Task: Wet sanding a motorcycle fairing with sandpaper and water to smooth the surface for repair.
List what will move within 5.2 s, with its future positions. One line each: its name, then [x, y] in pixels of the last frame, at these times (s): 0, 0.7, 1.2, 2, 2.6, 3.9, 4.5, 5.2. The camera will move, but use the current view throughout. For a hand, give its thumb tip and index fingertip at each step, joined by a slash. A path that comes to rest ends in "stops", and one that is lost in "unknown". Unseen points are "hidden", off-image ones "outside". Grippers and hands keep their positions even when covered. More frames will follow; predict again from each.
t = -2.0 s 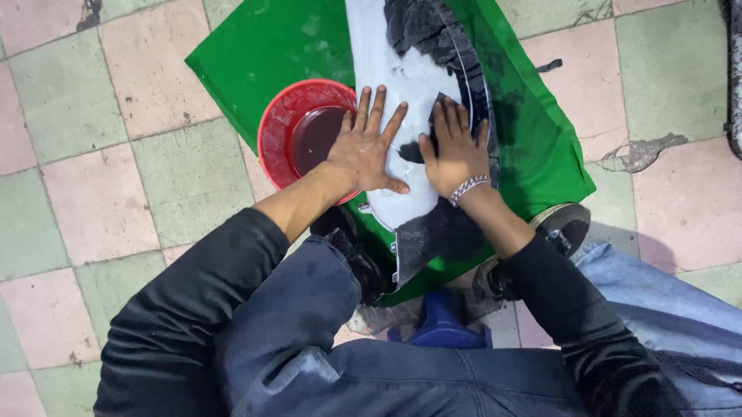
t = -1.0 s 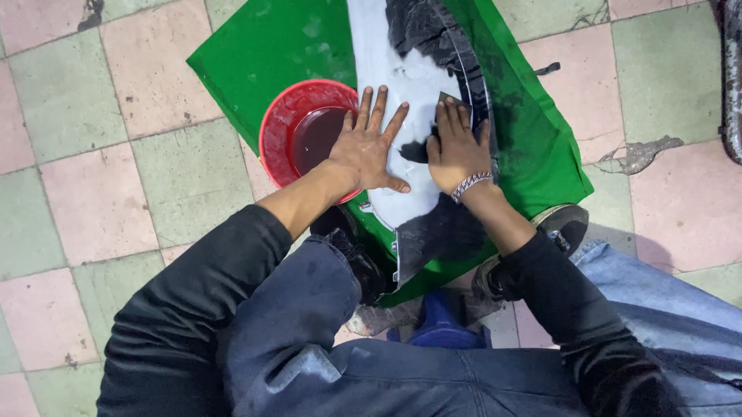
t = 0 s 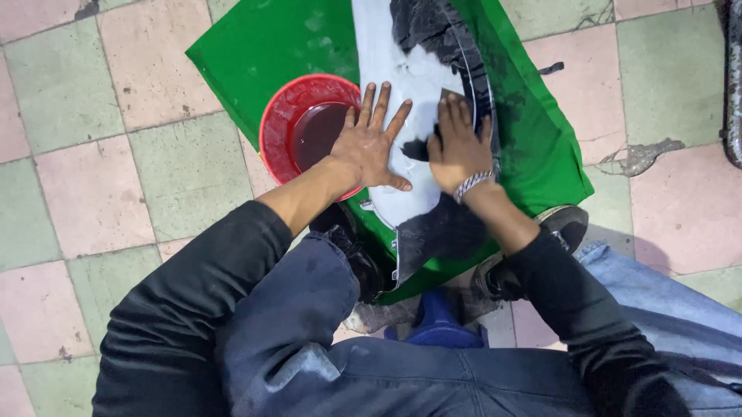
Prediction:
small black piece of sandpaper: [456, 108] [453, 114] [447, 119] [459, 110] [448, 118] [436, 136] [465, 114] [473, 120]
right hand: [430, 137]/[441, 100] [425, 143]/[435, 108] [436, 151]/[437, 113] [436, 130]/[449, 97] [425, 144]/[435, 109] [404, 178]/[422, 140] [433, 127]/[458, 100] [435, 131]/[464, 108]

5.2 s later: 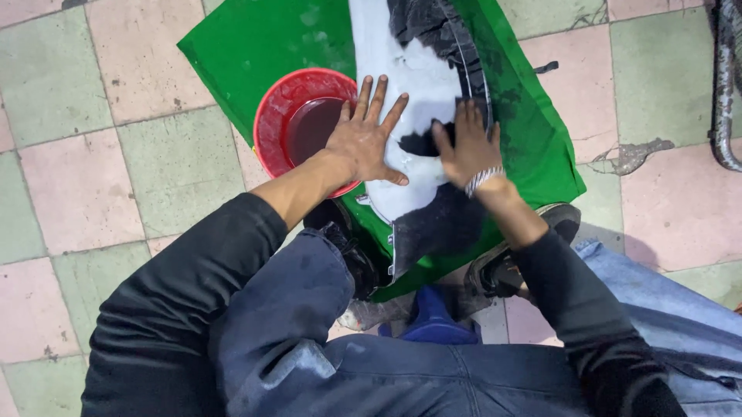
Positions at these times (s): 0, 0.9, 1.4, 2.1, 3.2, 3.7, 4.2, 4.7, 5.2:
small black piece of sandpaper: [470, 116] [467, 120] [461, 132] [466, 74] [474, 97] [458, 127] [417, 135] [422, 117] [452, 118]
right hand: [432, 127]/[460, 104] [429, 132]/[454, 109] [424, 143]/[448, 124] [446, 82]/[455, 60] [444, 106]/[464, 88] [422, 143]/[448, 120] [381, 178]/[399, 143] [392, 159]/[407, 124] [443, 166]/[441, 125]

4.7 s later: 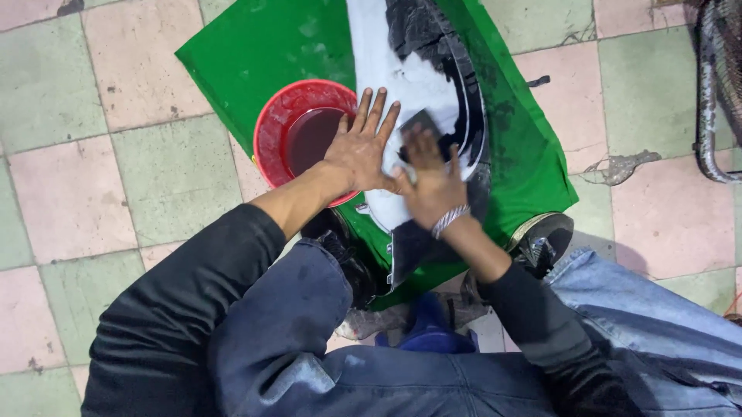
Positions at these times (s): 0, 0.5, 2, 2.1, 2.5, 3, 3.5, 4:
small black piece of sandpaper: [421, 130] [450, 130] [443, 130] [444, 131] [424, 143] [437, 141] [441, 138] [422, 148]
right hand: [392, 170]/[406, 136] [442, 177]/[439, 137] [424, 167]/[434, 126] [416, 177]/[428, 133] [403, 185]/[403, 146] [423, 176]/[423, 138] [424, 173]/[430, 135] [423, 184]/[423, 156]

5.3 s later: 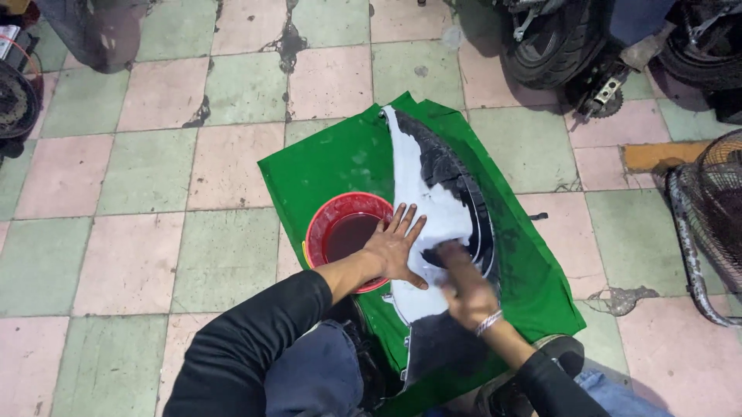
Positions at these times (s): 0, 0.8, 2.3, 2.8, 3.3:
small black piece of sandpaper: [449, 251] [460, 253] [433, 258] [442, 252] [468, 243]
right hand: [434, 277]/[440, 247] [441, 276]/[450, 248] [413, 299]/[418, 260] [424, 286]/[430, 253] [449, 263]/[464, 235]

